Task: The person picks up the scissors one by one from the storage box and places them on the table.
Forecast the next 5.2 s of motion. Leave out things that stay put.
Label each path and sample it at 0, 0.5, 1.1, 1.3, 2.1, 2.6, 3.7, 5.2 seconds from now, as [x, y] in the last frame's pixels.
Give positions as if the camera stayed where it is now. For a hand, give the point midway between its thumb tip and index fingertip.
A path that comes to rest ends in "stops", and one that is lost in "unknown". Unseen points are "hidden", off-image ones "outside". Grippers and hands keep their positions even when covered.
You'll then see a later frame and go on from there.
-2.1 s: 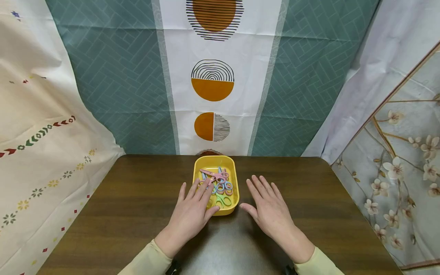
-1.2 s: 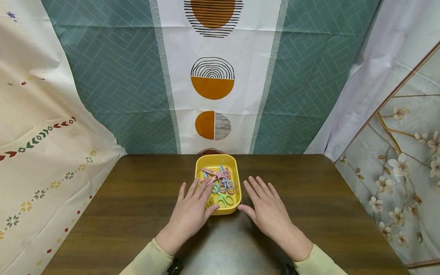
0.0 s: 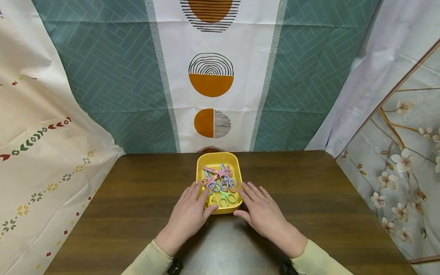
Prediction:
yellow storage box: [219, 183] [225, 183] [228, 182] stops
left hand: [210, 198] [216, 199] [219, 200] [218, 200] [221, 201] [221, 201] [215, 199] [215, 200]
right hand: [235, 201] [242, 202] [245, 195] [243, 190] [232, 184] [232, 184] [231, 186] [239, 182]

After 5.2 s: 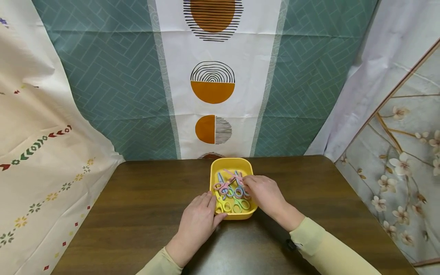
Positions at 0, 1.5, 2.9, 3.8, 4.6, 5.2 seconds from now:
pink scissors: [241, 181] [278, 182] [278, 188] [278, 188] [277, 189] [288, 184]
right hand: [242, 187] [280, 190] [279, 198] [275, 205] [273, 207] [280, 201]

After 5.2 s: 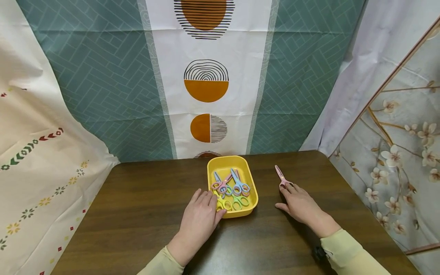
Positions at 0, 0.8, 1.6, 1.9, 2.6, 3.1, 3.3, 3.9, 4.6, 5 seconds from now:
pink scissors: [283, 180] [299, 175] [311, 172] [314, 171] [315, 169] stops
right hand: [277, 197] [290, 190] [300, 184] [303, 183] [308, 181] [308, 181] [308, 181] [308, 180] stops

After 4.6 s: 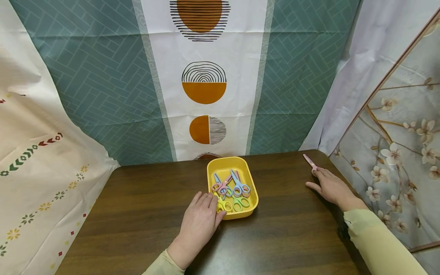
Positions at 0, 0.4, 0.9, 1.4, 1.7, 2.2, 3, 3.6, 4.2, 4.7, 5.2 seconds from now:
right hand: [308, 179] [307, 178] [296, 177] [278, 180] [269, 180] [251, 186] [236, 194] stops

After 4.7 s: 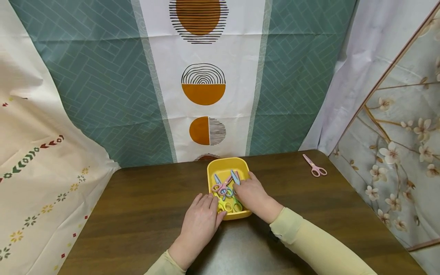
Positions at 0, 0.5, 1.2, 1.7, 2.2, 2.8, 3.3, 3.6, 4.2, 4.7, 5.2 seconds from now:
blue scissors: [239, 184] [238, 184] [238, 184] [236, 184] [237, 184] [239, 181] [244, 178] [249, 178] [266, 178] [276, 185] [276, 192]
right hand: [234, 193] [233, 194] [232, 196] [232, 197] [232, 195] [233, 192] [238, 189] [245, 189] [262, 188] [272, 195] [271, 202]

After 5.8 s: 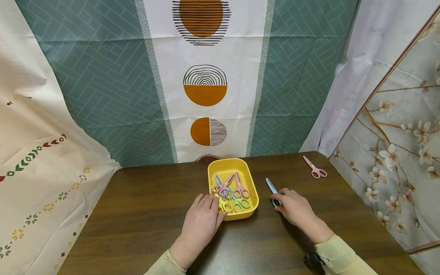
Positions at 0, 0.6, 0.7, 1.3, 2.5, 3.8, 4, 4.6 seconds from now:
blue scissors: [276, 193] [276, 194] [276, 194] [278, 192] [290, 181] [298, 172] stops
right hand: [271, 204] [271, 209] [271, 210] [273, 208] [285, 193] [292, 183] stops

